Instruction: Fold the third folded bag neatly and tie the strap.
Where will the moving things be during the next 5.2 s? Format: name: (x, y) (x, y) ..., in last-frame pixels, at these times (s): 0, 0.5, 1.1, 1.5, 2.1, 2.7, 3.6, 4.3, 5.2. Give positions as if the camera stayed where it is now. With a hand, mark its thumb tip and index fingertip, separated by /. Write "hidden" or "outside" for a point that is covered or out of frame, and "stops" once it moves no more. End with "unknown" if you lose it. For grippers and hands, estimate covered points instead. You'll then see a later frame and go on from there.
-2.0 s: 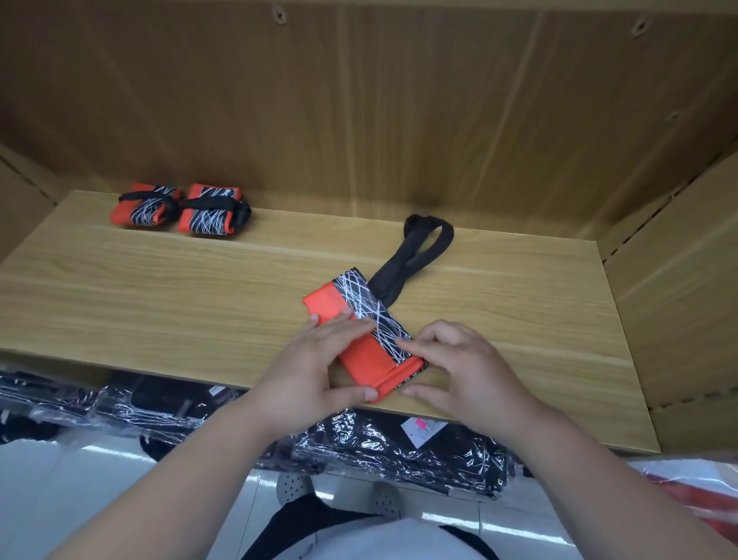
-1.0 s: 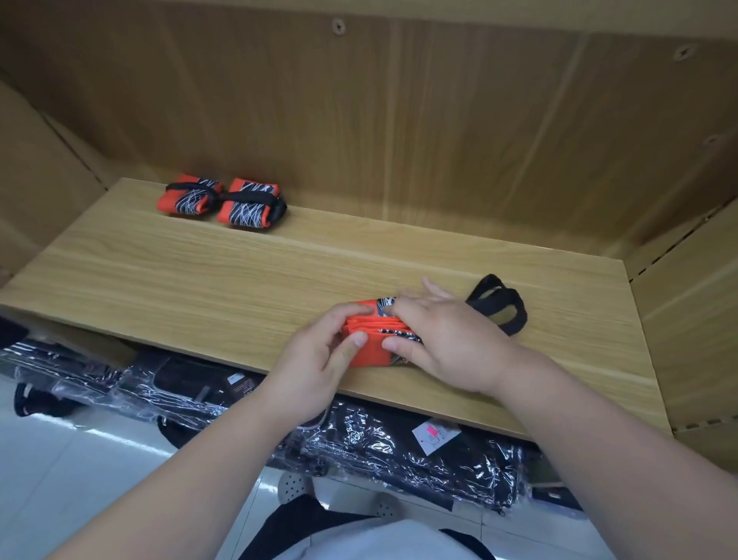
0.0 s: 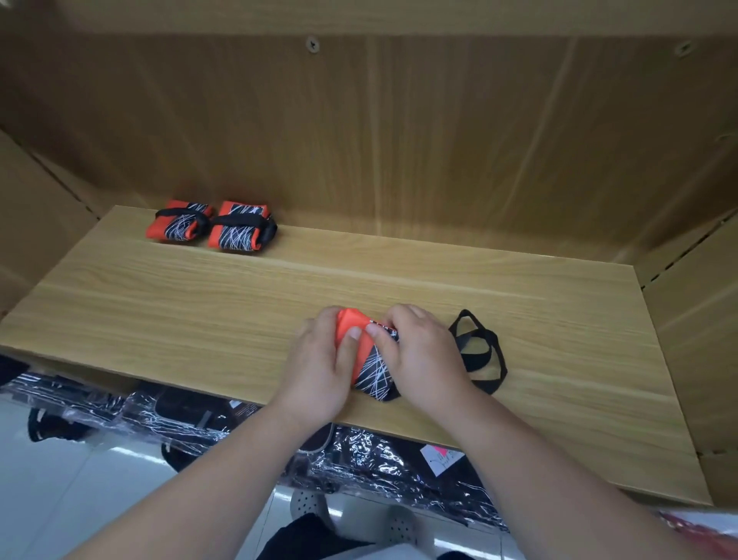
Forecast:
red tote bag with black patterned trim and black straps: (369, 354) (306, 322) (266, 279) (283, 220) (283, 310) (332, 326) (363, 365) (365, 369) (370, 360)
left hand: (356, 325)/(353, 318) (291, 284)/(284, 248) (253, 247)/(253, 233) (253, 177)/(254, 158) (281, 276)/(276, 262) (327, 292)/(323, 275) (345, 334)/(359, 339) (361, 342)/(355, 356) (355, 334)/(352, 348)
right hand: (371, 322)/(386, 333) (391, 364)/(391, 345) (373, 379)/(364, 312) (400, 306)/(361, 317) (425, 292)/(407, 302) (464, 230)/(384, 273) (374, 350)/(372, 353) (394, 356)/(400, 342) (401, 330)/(386, 336)

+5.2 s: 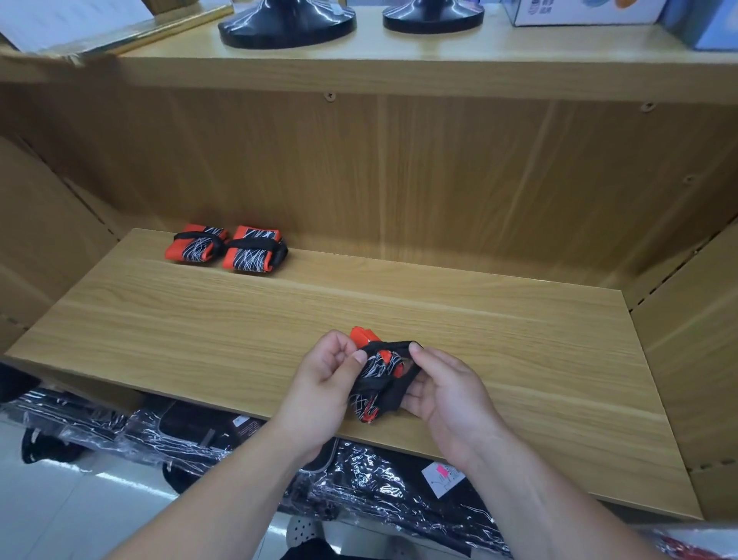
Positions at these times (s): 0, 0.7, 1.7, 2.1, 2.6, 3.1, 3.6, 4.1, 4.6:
red tote bag with black patterned trim and black straps: (376, 375) (358, 372) (381, 354) (375, 352) (399, 341) (376, 330) (333, 312) (316, 293) (312, 263)
left hand: (362, 351)/(360, 363) (350, 331)/(350, 345) (358, 309)/(362, 323) (344, 306)/(349, 321) (382, 293)/(383, 308) (371, 306)/(379, 271) (320, 290)/(317, 271) (249, 275)/(253, 258) (204, 263)/(217, 244)
right hand: (404, 348)/(391, 354) (378, 356)/(371, 372) (405, 309)/(401, 335) (397, 304)/(392, 328) (392, 299)/(390, 308) (381, 315)/(376, 296) (351, 323)/(356, 307) (320, 290)/(340, 274) (303, 282)/(317, 253)

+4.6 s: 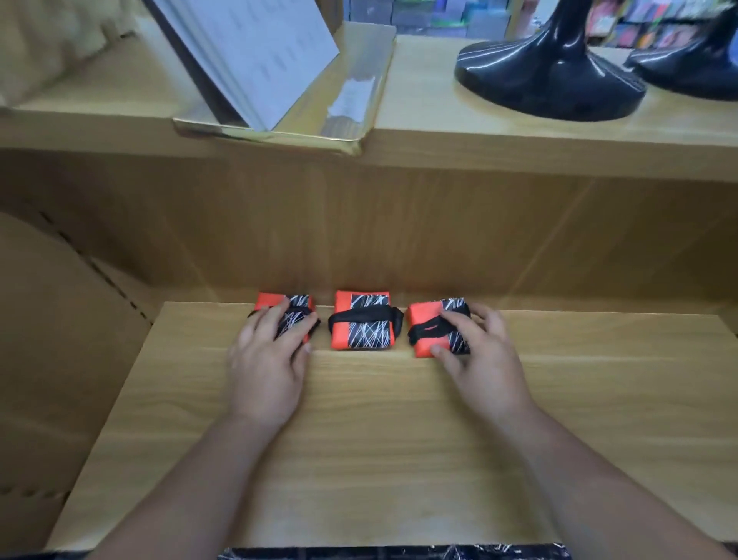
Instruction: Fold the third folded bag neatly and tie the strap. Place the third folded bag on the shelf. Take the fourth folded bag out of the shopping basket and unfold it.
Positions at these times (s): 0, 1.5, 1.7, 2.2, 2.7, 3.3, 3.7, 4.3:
red tote bag with black patterned trim and black straps: hidden (734, 503) (734, 503) (734, 503) (734, 503) (734, 503) outside outside
left hand: (306, 345)/(311, 317) outside outside outside outside outside/(707, 461) (737, 476)/(718, 476) outside
right hand: (435, 352)/(443, 315) outside outside outside outside outside outside outside

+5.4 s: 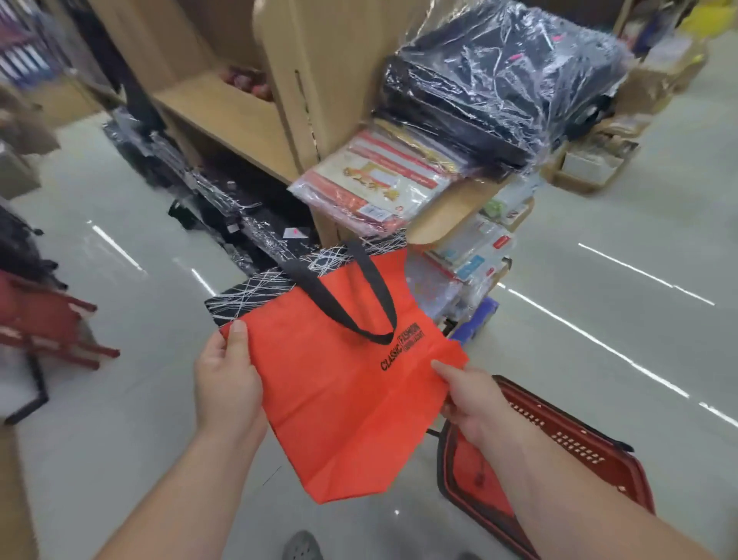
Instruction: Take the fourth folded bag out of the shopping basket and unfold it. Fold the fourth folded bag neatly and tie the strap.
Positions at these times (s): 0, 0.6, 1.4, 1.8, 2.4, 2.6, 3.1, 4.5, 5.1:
red tote bag with black patterned trim and black straps: (340, 375) (187, 322) (139, 190) (147, 138) (188, 114) (207, 107) (203, 90) (240, 109) (233, 110)
left hand: (235, 321)/(260, 323) (120, 287)/(99, 244) (55, 141)/(46, 131) (94, 112)/(90, 95) (156, 86)/(153, 76) (174, 93)/(187, 85) (209, 69)/(215, 65) (190, 124)/(212, 115) (210, 102)/(208, 98)
right hand: (429, 365)/(431, 364) (198, 289)/(192, 298) (197, 141)/(194, 137) (204, 109)/(201, 93) (233, 79)/(236, 75) (239, 66)/(236, 54) (199, 57)/(211, 45) (222, 145)/(237, 122) (242, 118)/(243, 120)

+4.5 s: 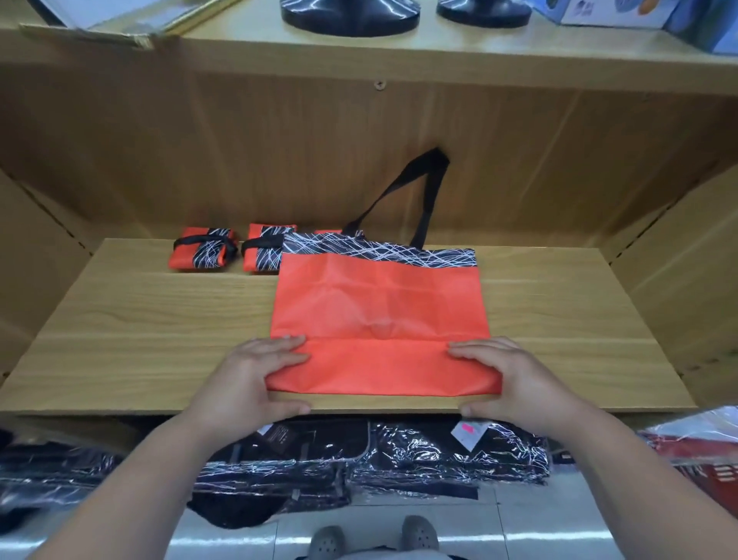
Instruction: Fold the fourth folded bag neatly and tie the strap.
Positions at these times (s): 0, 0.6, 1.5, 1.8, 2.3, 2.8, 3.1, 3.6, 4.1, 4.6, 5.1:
red tote bag with black patterned trim and black straps: (381, 318) (385, 329) (396, 334) (397, 341) (395, 339) (390, 349) (385, 356) (371, 351) (372, 332) (442, 333) (442, 332)
left hand: (312, 415)/(310, 357) (293, 336)/(283, 330) (335, 380)/(328, 349) (320, 408)/(324, 352) (307, 318)/(296, 315) (330, 345)/(295, 321) (325, 355)/(297, 325) (299, 330)/(290, 306) (305, 294)/(306, 270) (469, 342)/(451, 295) (488, 371)/(461, 322)
right hand: (460, 413)/(446, 351) (467, 341)/(476, 344) (464, 381)/(471, 344) (481, 409)/(476, 351) (497, 330)/(505, 351) (415, 373)/(396, 349) (402, 386)/(386, 348) (377, 389)/(372, 340) (424, 366)/(412, 338) (481, 356)/(477, 315) (479, 350)/(474, 333)

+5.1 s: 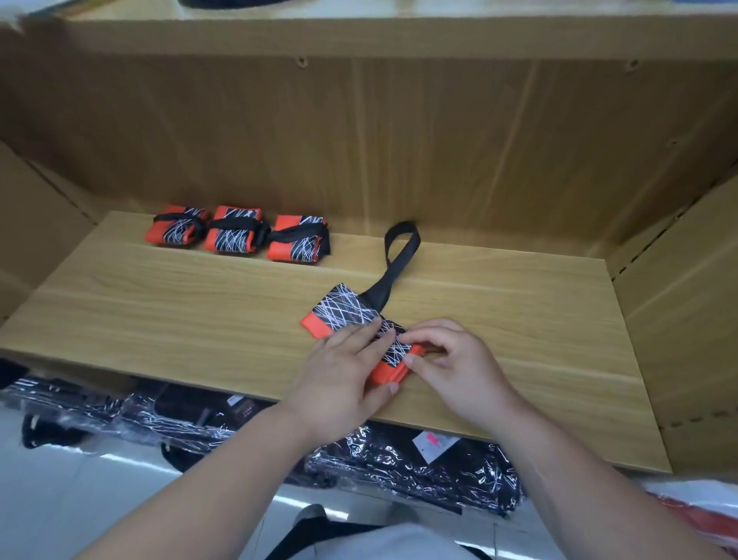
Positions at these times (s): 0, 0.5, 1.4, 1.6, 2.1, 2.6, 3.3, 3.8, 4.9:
red tote bag with black patterned trim and black straps: (362, 334) (368, 344) (372, 342) (372, 339) (361, 331) (306, 303) (333, 330) (340, 337) (359, 337)
left hand: (397, 383)/(393, 326) (393, 431)/(400, 356) (361, 316)/(358, 305) (369, 326)/(350, 295) (360, 311)/(344, 278) (309, 279)/(300, 257) (338, 309)/(333, 284) (344, 313)/(343, 292) (352, 307)/(370, 284)
right hand: (404, 359)/(396, 339) (404, 375)/(398, 359) (380, 326)/(383, 313) (382, 322)/(384, 308) (371, 312)/(364, 293) (416, 342)/(419, 342) (459, 223)/(399, 275) (431, 255)/(392, 299) (377, 325)/(374, 291)

